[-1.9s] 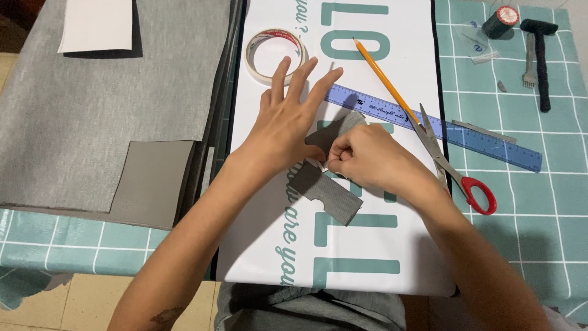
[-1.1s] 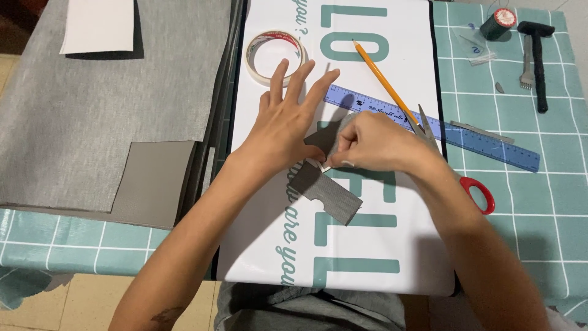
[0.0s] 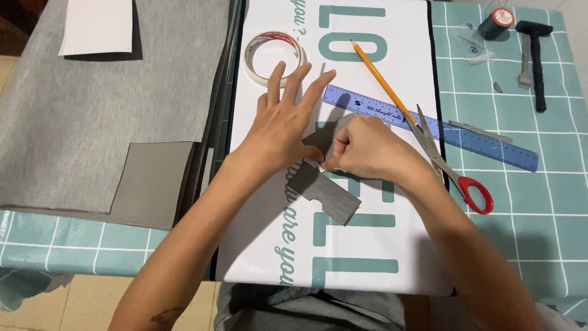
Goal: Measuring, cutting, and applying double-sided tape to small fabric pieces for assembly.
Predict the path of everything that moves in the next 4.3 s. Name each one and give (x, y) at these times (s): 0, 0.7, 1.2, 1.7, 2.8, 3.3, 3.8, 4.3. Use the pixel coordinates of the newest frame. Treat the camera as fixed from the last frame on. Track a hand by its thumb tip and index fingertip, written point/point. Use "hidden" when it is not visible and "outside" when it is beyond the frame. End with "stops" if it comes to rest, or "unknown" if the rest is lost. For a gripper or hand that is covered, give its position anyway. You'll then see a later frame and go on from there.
long white tape strip: (322, 69) (322, 69) (368, 2) (373, 39) (322, 93) stops
short white tape strip: (322, 169) (323, 168) (375, 129) hidden (327, 170) stops
left hand: (315, 160)/(331, 74) (313, 166)/(331, 74) (370, 120)/(373, 103) (371, 118)/(364, 126) (310, 152)/(312, 132) (313, 157)/(313, 130) (319, 163)/(316, 132) (319, 164)/(318, 137)
right hand: (327, 166)/(343, 172) (335, 162)/(338, 169) (362, 131)/(351, 134) (360, 102)/(358, 101) (335, 164)/(338, 168) (341, 165)/(338, 173) (345, 166)/(339, 173) (346, 164)/(341, 172)

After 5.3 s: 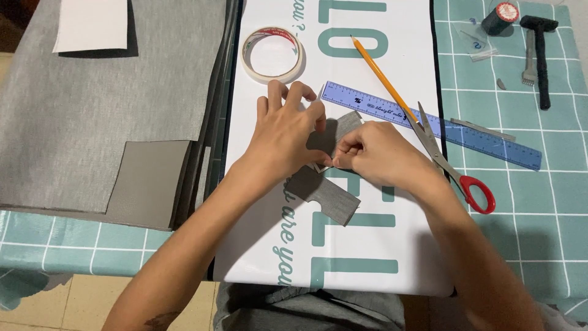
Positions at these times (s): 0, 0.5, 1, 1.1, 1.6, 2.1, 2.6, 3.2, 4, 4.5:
long white tape strip: (322, 92) (322, 88) (323, 89) (323, 89) (320, 89) (351, 79) (360, 100) (354, 112) (364, 124) (361, 102)
left hand: (317, 160)/(316, 135) (318, 162)/(317, 129) (319, 164)/(317, 131) (320, 167)/(316, 130) (319, 165)/(320, 130) (326, 98)/(320, 84) (338, 100)/(321, 79) (332, 111)/(326, 86) (340, 118)/(335, 105) (357, 105)/(358, 107)
right hand: (355, 161)/(340, 173) (352, 159)/(343, 170) (344, 160)/(343, 167) (344, 159)/(344, 167) (347, 156)/(349, 159) (360, 116)/(365, 115) (374, 100)/(376, 103) (369, 112)/(366, 111) (389, 125)/(386, 124) (381, 130)/(369, 119)

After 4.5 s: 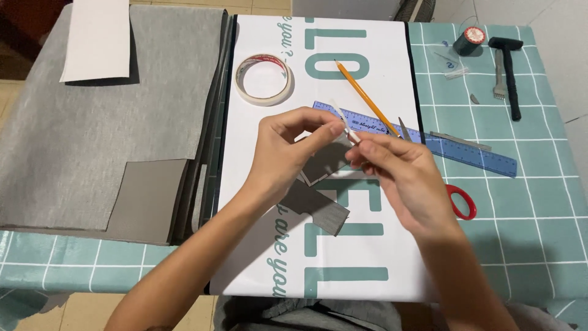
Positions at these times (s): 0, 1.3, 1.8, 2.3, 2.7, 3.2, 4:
red-handled scissors: (458, 199) (415, 181) (405, 179) (390, 203) (475, 116) (488, 100) (455, 72)
orange pencil: (365, 97) (370, 98) (351, 99) stops
long white tape strip: (344, 121) (347, 134) (362, 150) (376, 178) (387, 190) (391, 172) (379, 147)
left hand: (339, 125)/(341, 126) (349, 133)/(342, 131) (356, 145)/(345, 111) (345, 138)/(332, 142) (366, 158)/(348, 161) (355, 147)/(356, 158) (369, 163)/(366, 170)
right hand: (365, 147)/(353, 137) (440, 224)/(445, 189) (396, 246)/(387, 211) (397, 274)/(389, 228) (422, 173)/(426, 150) (400, 159)/(430, 134) (386, 133)/(414, 111)

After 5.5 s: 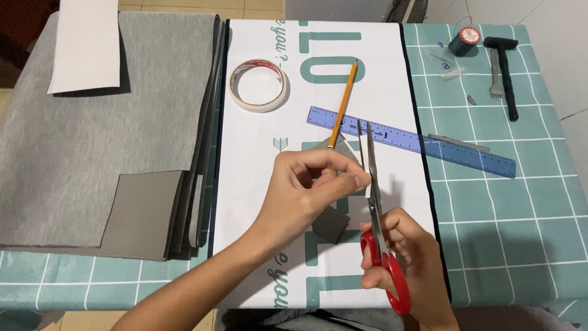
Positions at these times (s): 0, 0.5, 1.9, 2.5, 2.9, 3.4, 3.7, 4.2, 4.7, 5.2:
red-handled scissors: (375, 208) (374, 208) (364, 211) (358, 216) (358, 214) (362, 212) (363, 213) (362, 212) (402, 188) (396, 201)
long white tape strip: (367, 170) (368, 169) (352, 167) (348, 158) (346, 157) (349, 157) (348, 157) (350, 156) (365, 116) (382, 73)
left hand: (366, 176)/(363, 184) (366, 177)/(365, 183) (348, 168)/(349, 172) (347, 162)/(346, 172) (343, 162)/(344, 171) (345, 162)/(347, 169) (348, 162)/(347, 172) (349, 164)/(349, 173) (317, 130)/(312, 83) (351, 140)/(370, 113)
right hand: (359, 279)/(372, 249) (351, 276)/(362, 241) (337, 285)/(361, 237) (328, 281)/(352, 240) (331, 280)/(365, 249) (335, 276)/(368, 249) (336, 275)/(369, 248) (333, 270)/(367, 249) (369, 235)/(410, 209) (391, 234)/(441, 200)

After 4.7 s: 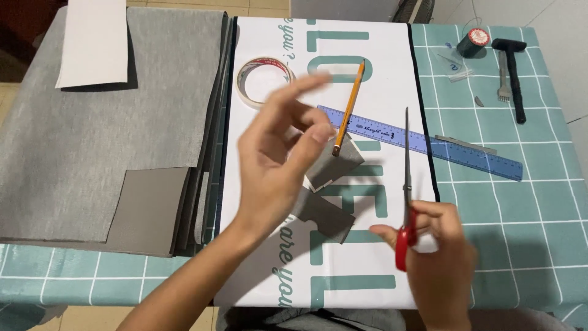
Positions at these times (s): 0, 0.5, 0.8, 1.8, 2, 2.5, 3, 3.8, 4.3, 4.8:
red-handled scissors: (408, 188) (402, 202) (402, 204) (404, 189) (414, 187) (413, 196) (408, 198) (403, 191) (433, 181) (442, 184)
long white tape strip: (376, 115) (394, 71) (407, 124) (355, 126) (356, 93) (370, 132) (378, 134) (359, 149) (344, 88) (361, 99)
thin tape offcut: hidden hidden hidden hidden hidden hidden hidden hidden (382, 155) (395, 168)
left hand: (328, 127)/(323, 81) (359, 139)/(382, 111) (359, 138)/(393, 132) (341, 140)/(349, 137) (351, 145)/(339, 96) (365, 146)/(363, 125) (350, 140)/(372, 145) (369, 180)/(349, 163) (361, 149)/(339, 96) (345, 136)/(355, 109)
right hand: (374, 235)/(416, 210) (396, 234)/(447, 201) (401, 230)/(450, 201) (408, 218)/(449, 187) (414, 216)/(459, 185) (412, 227)/(465, 191) (414, 221)/(461, 194) (413, 224)/(455, 188) (449, 225)/(471, 170) (393, 179)/(393, 156)

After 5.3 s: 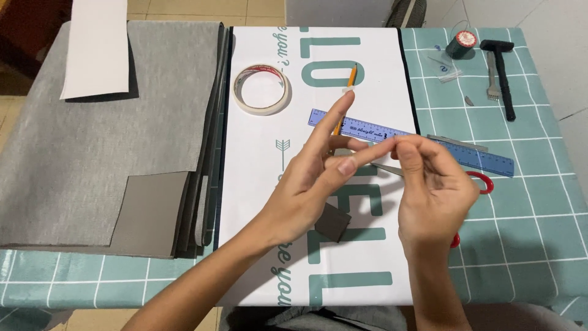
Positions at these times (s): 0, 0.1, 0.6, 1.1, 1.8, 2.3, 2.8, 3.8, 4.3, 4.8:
long white tape strip: (349, 89) (349, 90) (343, 93) (360, 117) (360, 119) (366, 123) (358, 143) (359, 151) (356, 157) (341, 174)
thin tape offcut: (395, 137) (393, 131) (429, 141) hidden hidden hidden hidden hidden hidden hidden
left hand: (353, 159)/(349, 93) (354, 164)/(349, 93) (342, 152)/(340, 101) (347, 152)/(351, 121) (345, 153)/(350, 122) (322, 131)/(358, 129) (312, 121)/(353, 145) (343, 163)/(341, 157) (322, 148)/(324, 149) (309, 183)/(320, 182)
right hand: (404, 144)/(401, 138) (393, 147)/(399, 134) (447, 147)/(443, 143) (515, 95)/(500, 121) (483, 90)/(485, 73) (476, 86)/(482, 70) (361, 162)/(362, 156) (375, 153)/(370, 147) (373, 153)/(370, 152) (360, 164)/(355, 168)

